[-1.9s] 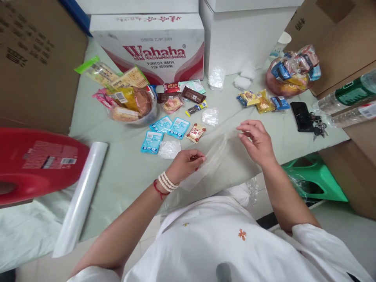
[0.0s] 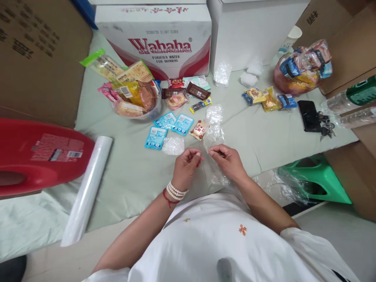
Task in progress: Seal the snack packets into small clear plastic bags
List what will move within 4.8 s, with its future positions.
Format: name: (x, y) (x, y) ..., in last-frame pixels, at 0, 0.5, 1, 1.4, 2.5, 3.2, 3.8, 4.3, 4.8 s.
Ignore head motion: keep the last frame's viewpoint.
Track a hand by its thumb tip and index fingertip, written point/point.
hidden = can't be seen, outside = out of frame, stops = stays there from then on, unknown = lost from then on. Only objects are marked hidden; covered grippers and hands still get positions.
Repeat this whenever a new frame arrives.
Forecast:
clear plastic film sheet: (214, 159) (216, 157) (215, 157) (216, 157) (224, 159) (218, 159) (222, 160) (226, 152) (226, 160)
left hand: (203, 152)/(200, 153) (205, 152)/(201, 157) (209, 144)/(204, 148) (212, 148)/(208, 152) (204, 176)/(209, 167) (194, 170)/(200, 166) (205, 169)/(206, 152) (206, 170)/(201, 149) (205, 169)/(201, 152)
right hand: (209, 153)/(208, 154) (214, 150)/(213, 152) (212, 155)/(210, 156) (209, 147)/(211, 150) (238, 140)/(242, 143) (237, 139)/(241, 142) (221, 147)/(219, 146) (220, 113)/(219, 110) (213, 128)/(210, 128)

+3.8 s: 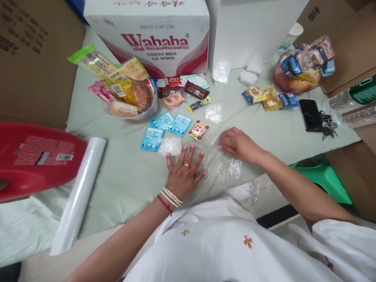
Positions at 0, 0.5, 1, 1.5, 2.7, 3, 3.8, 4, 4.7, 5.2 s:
clear plastic film sheet: (221, 162) (225, 154) (226, 162) (219, 160) (219, 160) (219, 160) (219, 160) (219, 160) (214, 162) (208, 146)
light blue snack packet: (152, 139) (152, 139) (152, 139) (152, 139) (149, 147) (143, 134) (254, 122) (220, 147) (213, 149) (213, 149)
light blue snack packet: (180, 125) (180, 125) (180, 125) (184, 120) (155, 131) (146, 134) (254, 122) (220, 147) hidden hidden
light blue snack packet: (162, 121) (162, 121) (162, 121) (162, 121) (146, 130) (142, 132) (254, 122) (220, 147) hidden hidden
left hand: (204, 171)/(205, 154) (204, 173)/(200, 151) (203, 171)/(199, 154) (204, 171)/(199, 153) (203, 171)/(198, 153) (202, 171)/(199, 153) (194, 167)/(191, 150) (193, 166)/(190, 150) (185, 190)/(192, 180) (179, 149)/(179, 153)
right hand: (220, 148)/(218, 147) (219, 113)/(217, 110) (211, 129)/(209, 129) (182, 124)/(185, 120) (153, 139)/(147, 144) (154, 133)/(148, 129) (250, 131)/(251, 127) (225, 152)/(220, 144) (239, 184)/(233, 178) (231, 135)/(232, 139)

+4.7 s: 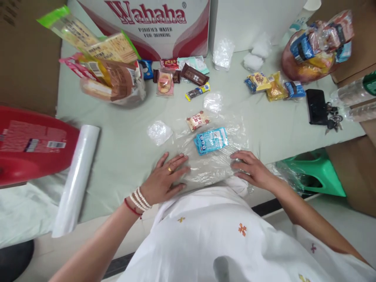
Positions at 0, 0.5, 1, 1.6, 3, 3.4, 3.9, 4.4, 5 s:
clear plastic film sheet: (211, 153) (206, 136) (208, 134) (209, 131) (222, 141) (200, 138) (210, 124) (217, 141) (291, 99)
light blue snack packet: (211, 141) (211, 141) (211, 141) (211, 141) (212, 139) (195, 136) (210, 124) (217, 141) (291, 99)
left hand: (182, 179)/(189, 170) (175, 139)/(175, 142) (182, 137)/(183, 138) (187, 131)/(174, 115) (207, 150)/(209, 135) (205, 153)/(211, 146) (178, 158)/(183, 156) (219, 141)/(218, 137) (142, 141)/(145, 139)
right hand: (237, 175)/(230, 169) (230, 125)/(232, 130) (229, 127)/(231, 131) (214, 116)/(213, 101) (240, 142)/(241, 140) (199, 128)/(200, 129) (208, 134)/(203, 130) (222, 139)/(221, 129) (296, 101)/(299, 93)

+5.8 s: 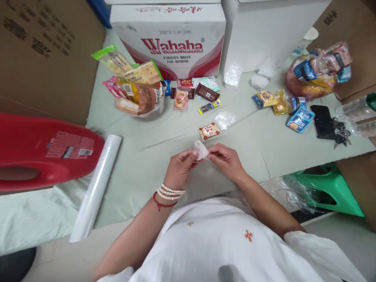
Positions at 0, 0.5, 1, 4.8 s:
clear plastic film sheet: (201, 150) (209, 161) (221, 157) (216, 153)
clear plastic bowl: (143, 105) (143, 105) (143, 105) (254, 80)
left hand: (202, 152)/(200, 156) (195, 174)/(191, 172) (159, 141)/(158, 136) unknown
right hand: (206, 155)/(206, 155) (222, 154)/(223, 156) (232, 150)/(231, 152) (265, 91)/(258, 88)

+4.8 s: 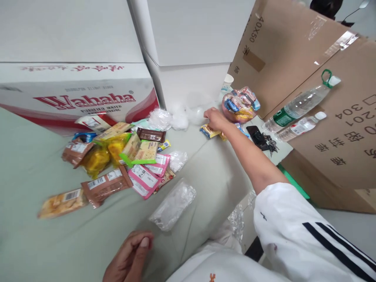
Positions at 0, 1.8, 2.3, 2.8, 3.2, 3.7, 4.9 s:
clear plastic film sheet: (173, 205) (173, 205) (173, 205) (173, 205) (175, 201) (160, 216) (162, 233)
reddish bowl of snacks: (240, 106) (240, 106) (235, 97) (230, 88) stops
right hand: (209, 123)/(203, 121) (232, 104)/(230, 103) unknown

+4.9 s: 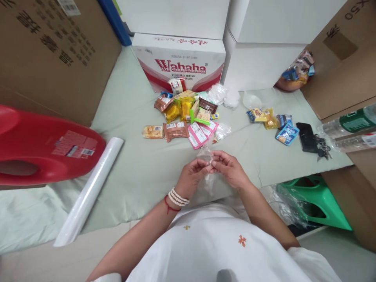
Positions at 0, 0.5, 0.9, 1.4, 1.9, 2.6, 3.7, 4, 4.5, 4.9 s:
clear plastic film sheet: (207, 168) (204, 172) (204, 174) (205, 172) (203, 176) (201, 173) (221, 172) (221, 173) (216, 174) (216, 174)
pink snack packets: (201, 133) (201, 133) (201, 133) (201, 133) (201, 133) (201, 133) (201, 133) (201, 133) (193, 138) (203, 127)
left hand: (212, 168)/(208, 167) (192, 161)/(189, 167) (193, 163)/(192, 171) (194, 167)/(196, 169) (197, 160)/(194, 165) (176, 158)/(173, 165) (193, 169)/(189, 180) (189, 176)/(193, 164) (190, 179)/(196, 163) (191, 179)/(196, 163)
right hand: (211, 162)/(209, 155) (224, 162)/(223, 162) (201, 165)/(203, 168) (202, 162)/(204, 167) (205, 163)/(207, 168) (225, 156)/(227, 158) (235, 154)/(235, 152) (248, 150)/(247, 151) (195, 138)/(196, 134) (205, 124)/(208, 117)

